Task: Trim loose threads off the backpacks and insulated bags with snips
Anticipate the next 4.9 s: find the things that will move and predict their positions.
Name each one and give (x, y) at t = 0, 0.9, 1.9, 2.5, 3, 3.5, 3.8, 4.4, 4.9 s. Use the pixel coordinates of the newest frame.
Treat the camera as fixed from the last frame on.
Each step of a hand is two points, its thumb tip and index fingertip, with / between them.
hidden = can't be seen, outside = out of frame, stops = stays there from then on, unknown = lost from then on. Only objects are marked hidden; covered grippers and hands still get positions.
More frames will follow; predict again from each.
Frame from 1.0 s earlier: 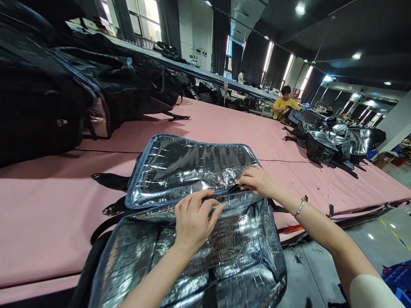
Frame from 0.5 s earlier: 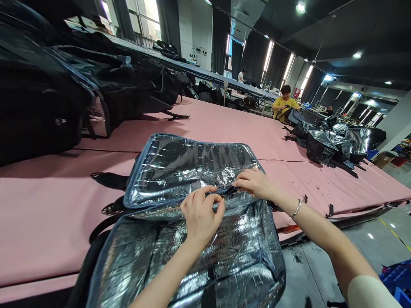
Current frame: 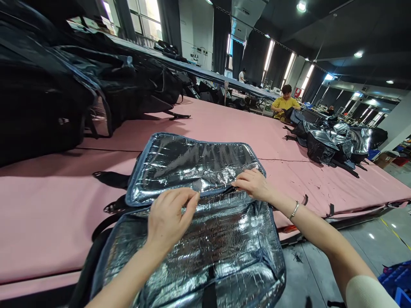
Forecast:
black thread snips with red tassel: (231, 188) (224, 189) (219, 190) (223, 191) (222, 183) (210, 187) (215, 190) (214, 191) (232, 197)
left hand: (198, 200)/(199, 203) (205, 201)/(206, 204) (205, 205)/(206, 207) (205, 204)/(206, 207) (175, 215)/(176, 219) (188, 204)/(187, 210) (189, 211)/(188, 214) (185, 215)/(184, 225) (189, 202)/(194, 202)
right hand: (236, 187)/(233, 186) (228, 189)/(225, 187) (222, 188)/(220, 191) (228, 190)/(225, 189) (221, 190)/(220, 181) (205, 190)/(210, 188) (213, 191)/(215, 189) (212, 193)/(214, 193) (221, 200)/(224, 207)

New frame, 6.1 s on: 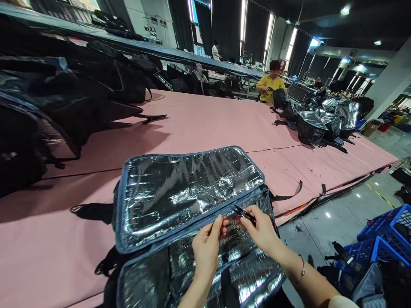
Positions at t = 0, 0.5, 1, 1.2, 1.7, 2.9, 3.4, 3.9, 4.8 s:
black backpack with silver foil lining: (196, 234) (191, 233) (193, 226) (193, 226) (193, 226) (198, 231) (194, 234) stops
black thread snips with red tassel: (245, 214) (247, 213) (245, 209) (245, 209) (246, 212) (239, 203) (243, 196) (239, 212) (241, 213)
left hand: (224, 218)/(225, 218) (223, 218)/(225, 219) (226, 205)/(227, 205) (228, 203)/(229, 206) (222, 205)/(222, 208) (203, 215)/(204, 216) (213, 224)/(214, 224) (218, 216)/(215, 221) (217, 217)/(214, 222)
right hand: (243, 219)/(243, 216) (243, 217)/(246, 213) (242, 212)/(245, 213) (242, 213)/(245, 213) (243, 215)/(245, 215) (229, 202)/(232, 208) (231, 201)/(237, 208) (234, 213)/(235, 214) (238, 219)/(241, 217)

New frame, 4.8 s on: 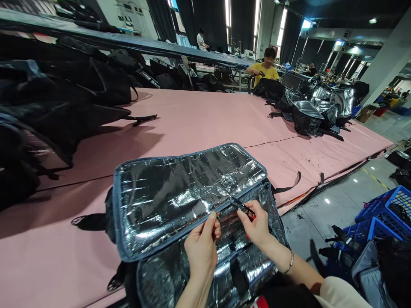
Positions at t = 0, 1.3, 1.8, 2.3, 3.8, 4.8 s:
black backpack with silver foil lining: (199, 229) (204, 231) (208, 230) (209, 229) (211, 229) (210, 226)
black thread snips with red tassel: (242, 207) (237, 198) (233, 191) (235, 190) (227, 195) (240, 184)
left hand: (219, 213)/(217, 218) (216, 213)/(219, 215) (213, 218)/(214, 211) (211, 207)/(214, 210) (212, 203)/(214, 207) (219, 202)/(219, 201)
right hand: (240, 213)/(242, 211) (238, 204)/(236, 195) (232, 192)/(230, 192) (231, 197)/(239, 198) (234, 195)/(231, 192) (236, 190)/(237, 189)

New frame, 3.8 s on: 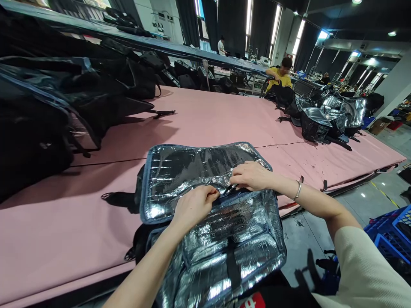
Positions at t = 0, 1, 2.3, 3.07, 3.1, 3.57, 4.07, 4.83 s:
black thread snips with red tassel: (230, 187) (242, 179) (240, 184) (242, 179) (242, 180) (239, 180) (201, 198) (204, 195)
left hand: (215, 193)/(216, 197) (222, 192)/(221, 191) (225, 201)/(227, 200) (214, 197)/(217, 192) (214, 193)/(217, 189) (227, 224)/(226, 231) (166, 216)/(159, 211) (163, 210)/(156, 209)
right hand: (236, 188)/(234, 184) (239, 185)/(239, 184) (241, 183)/(239, 187) (237, 184)/(237, 177) (236, 185)/(237, 179) (238, 183)/(236, 180) (206, 198)/(197, 199) (206, 197)/(197, 198)

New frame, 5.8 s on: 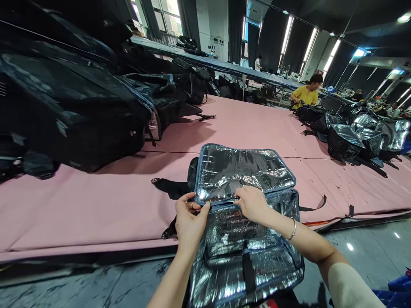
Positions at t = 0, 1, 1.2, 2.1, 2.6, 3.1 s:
black backpack with silver foil lining: (245, 217) (244, 217) (244, 216) (243, 212) (242, 203) (244, 198)
black thread snips with red tassel: (235, 200) (240, 189) (243, 193) (256, 189) (296, 167) (307, 171)
left hand: (208, 202)/(193, 195) (211, 202)/(205, 195) (219, 199)/(219, 198) (190, 192)/(193, 197) (206, 191)/(197, 185) (212, 189)/(201, 173)
right hand: (236, 201)/(237, 200) (239, 196)/(240, 189) (246, 194)/(242, 192) (255, 193)/(253, 193) (290, 169)/(292, 174) (298, 166)/(298, 171)

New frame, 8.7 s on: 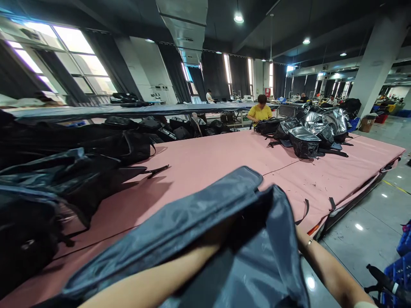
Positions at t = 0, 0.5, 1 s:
black backpack with silver foil lining: hidden (184, 240) (191, 235)
black thread snips with red tassel: hidden (291, 280) (306, 267)

